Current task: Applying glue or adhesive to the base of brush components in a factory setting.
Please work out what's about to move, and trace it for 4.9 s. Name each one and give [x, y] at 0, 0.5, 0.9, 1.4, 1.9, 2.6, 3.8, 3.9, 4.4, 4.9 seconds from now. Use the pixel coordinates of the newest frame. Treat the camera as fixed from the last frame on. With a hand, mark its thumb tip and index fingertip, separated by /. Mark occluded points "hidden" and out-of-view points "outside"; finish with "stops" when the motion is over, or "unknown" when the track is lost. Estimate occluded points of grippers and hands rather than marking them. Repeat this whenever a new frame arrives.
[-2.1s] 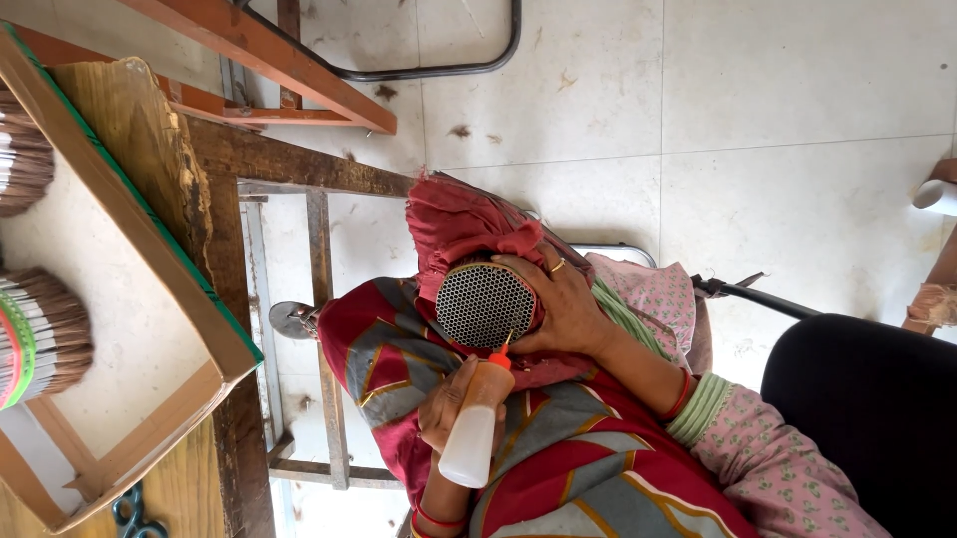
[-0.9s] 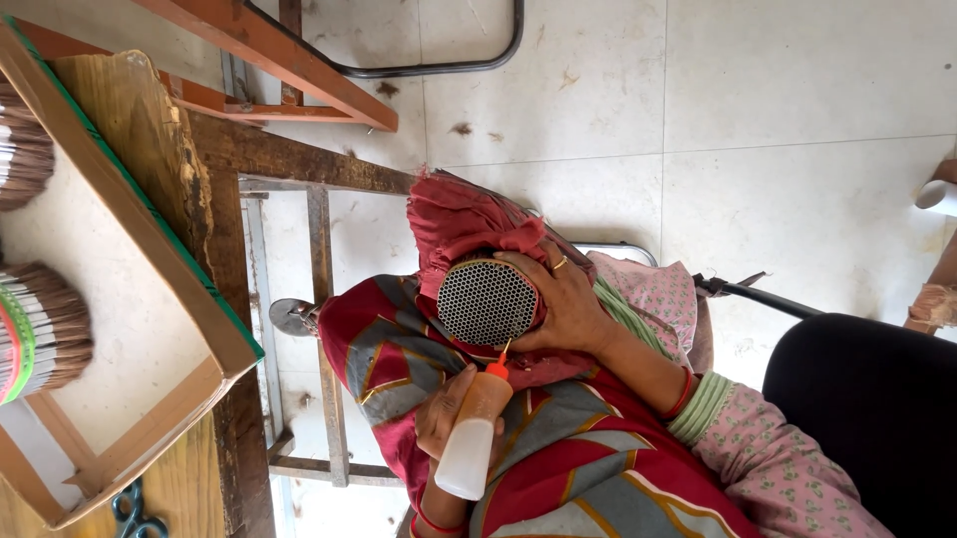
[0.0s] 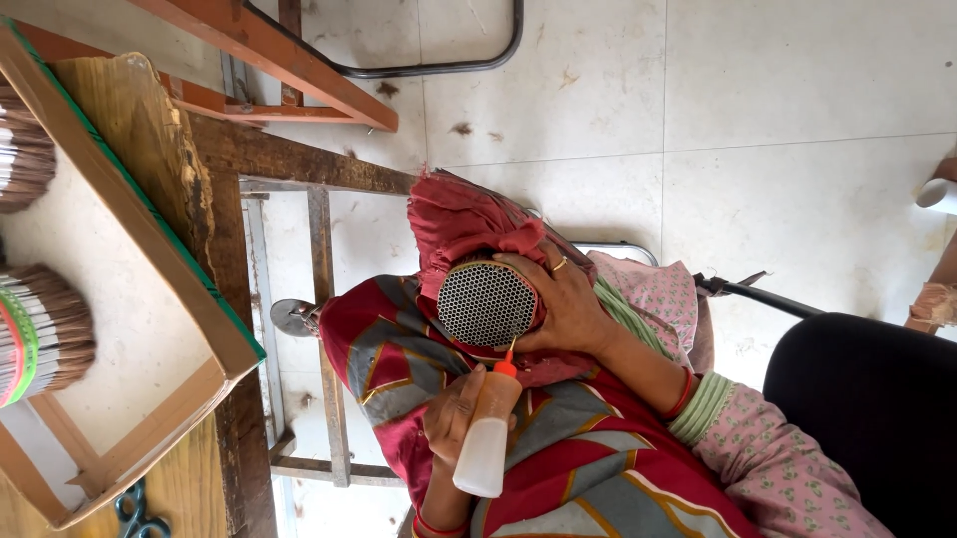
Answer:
glue squeeze bottle with red nozzle: [489, 432] [466, 387] [476, 383] [478, 383] [476, 386] [477, 394] [483, 396] [482, 393] [482, 398] [477, 401]
left hand: [514, 410]/[474, 373] [494, 371]/[460, 333] [504, 361]/[471, 329] [506, 359]/[477, 330] [502, 362]/[476, 333] [505, 368]/[470, 332] [510, 369]/[472, 334] [508, 370]/[471, 334] stops

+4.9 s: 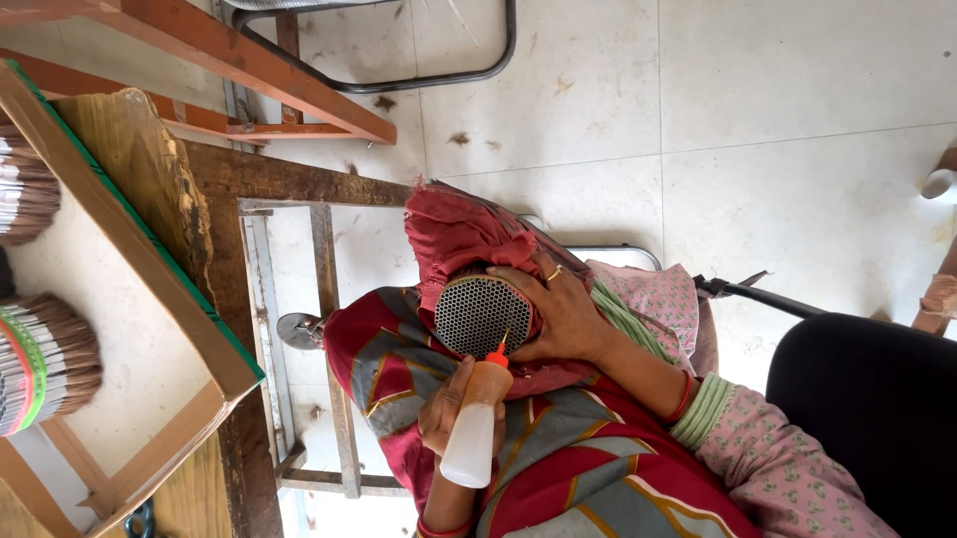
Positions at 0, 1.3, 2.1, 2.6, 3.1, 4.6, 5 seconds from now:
glue squeeze bottle with red nozzle: [476, 423] [473, 437] [475, 435] [475, 439] [483, 444] [475, 389] [476, 391]
left hand: [504, 397]/[466, 361] [500, 409]/[465, 373] [501, 409]/[466, 374] [500, 413]/[465, 378] [503, 415]/[465, 381] [502, 364]/[470, 334] [502, 366]/[467, 333]

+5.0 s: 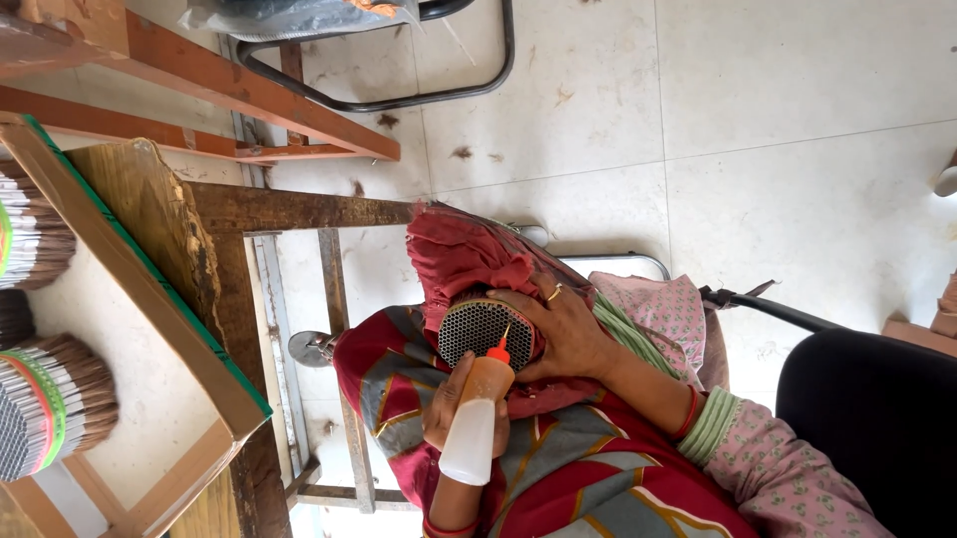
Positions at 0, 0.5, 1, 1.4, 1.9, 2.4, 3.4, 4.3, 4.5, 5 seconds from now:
glue squeeze bottle with red nozzle: [477, 418] [474, 422] [475, 424] [473, 428] [473, 434] [472, 436] [471, 442] [476, 439] [474, 445] [473, 450]
left hand: [502, 392]/[467, 359] [501, 396]/[463, 361] [501, 397]/[466, 365] [498, 401]/[466, 368] [498, 404]/[462, 369] [499, 410]/[464, 375] [498, 412]/[464, 377] [503, 415]/[464, 379] [502, 417]/[463, 380] [501, 423]/[463, 386]

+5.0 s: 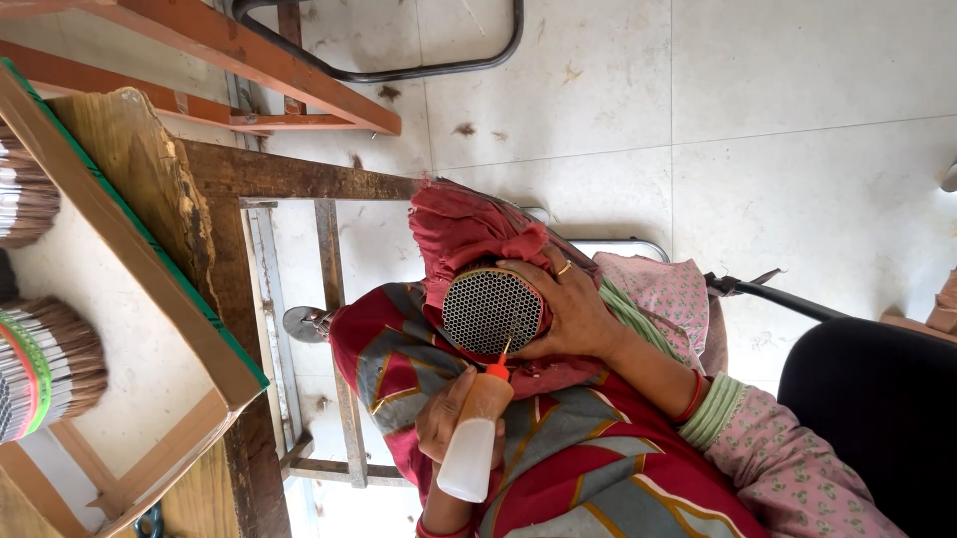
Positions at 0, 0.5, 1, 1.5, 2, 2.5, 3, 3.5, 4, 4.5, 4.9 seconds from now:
glue squeeze bottle with red nozzle: [474, 435] [474, 438] [474, 441] [476, 443] [470, 448] [466, 372] [473, 371] [473, 375] [474, 381] stops
left hand: [504, 410]/[466, 370] [503, 412]/[467, 375] [503, 417]/[463, 376] [503, 417]/[466, 377] [505, 422]/[466, 381] [492, 354]/[457, 318] [502, 351]/[468, 315] [501, 355]/[468, 321] [502, 359]/[467, 324] stops

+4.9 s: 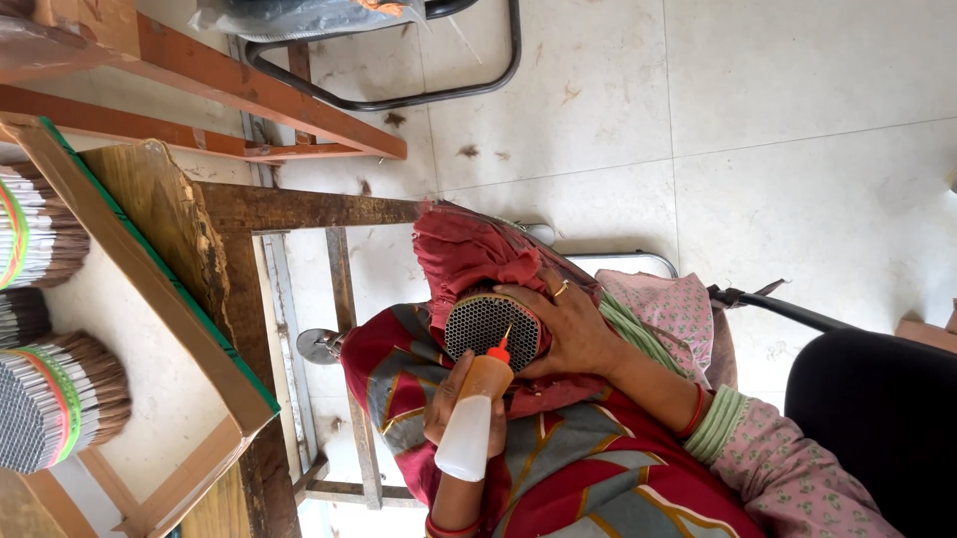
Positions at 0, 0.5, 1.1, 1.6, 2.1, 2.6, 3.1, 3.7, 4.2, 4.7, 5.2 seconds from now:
glue squeeze bottle with red nozzle: [474, 417] [475, 421] [474, 425] [474, 427] [473, 431] [473, 435] [473, 438] [473, 442] [472, 443] [472, 450] [471, 456]
left hand: [498, 393]/[463, 359] [500, 395]/[465, 360] [499, 398]/[464, 365] [499, 400]/[467, 372] [501, 406]/[464, 370] [500, 409]/[465, 373] [499, 411]/[466, 376] [502, 415]/[466, 379] [499, 418]/[465, 380] [498, 422]/[463, 384] [499, 427]/[463, 389]

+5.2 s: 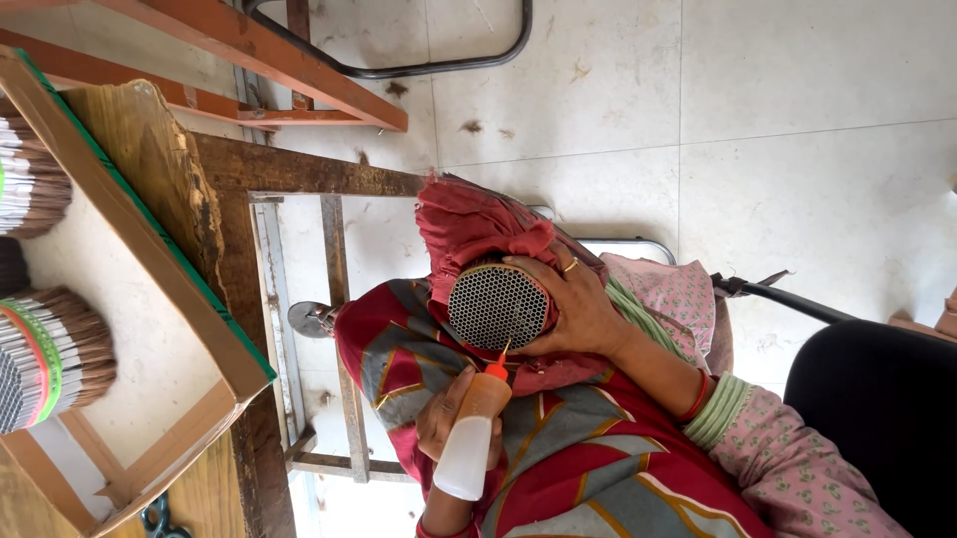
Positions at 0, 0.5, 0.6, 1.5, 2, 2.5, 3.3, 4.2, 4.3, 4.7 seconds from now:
glue squeeze bottle with red nozzle: [471, 435] [470, 436] [471, 435] [489, 440] [439, 387] [479, 371] [480, 378] [481, 383] stops
left hand: [500, 407]/[465, 368] [500, 410]/[465, 369] [500, 410]/[466, 370] [506, 414]/[470, 382] [455, 378]/[440, 338] [505, 351]/[471, 318] [506, 357]/[475, 323] [504, 358]/[474, 329] stops

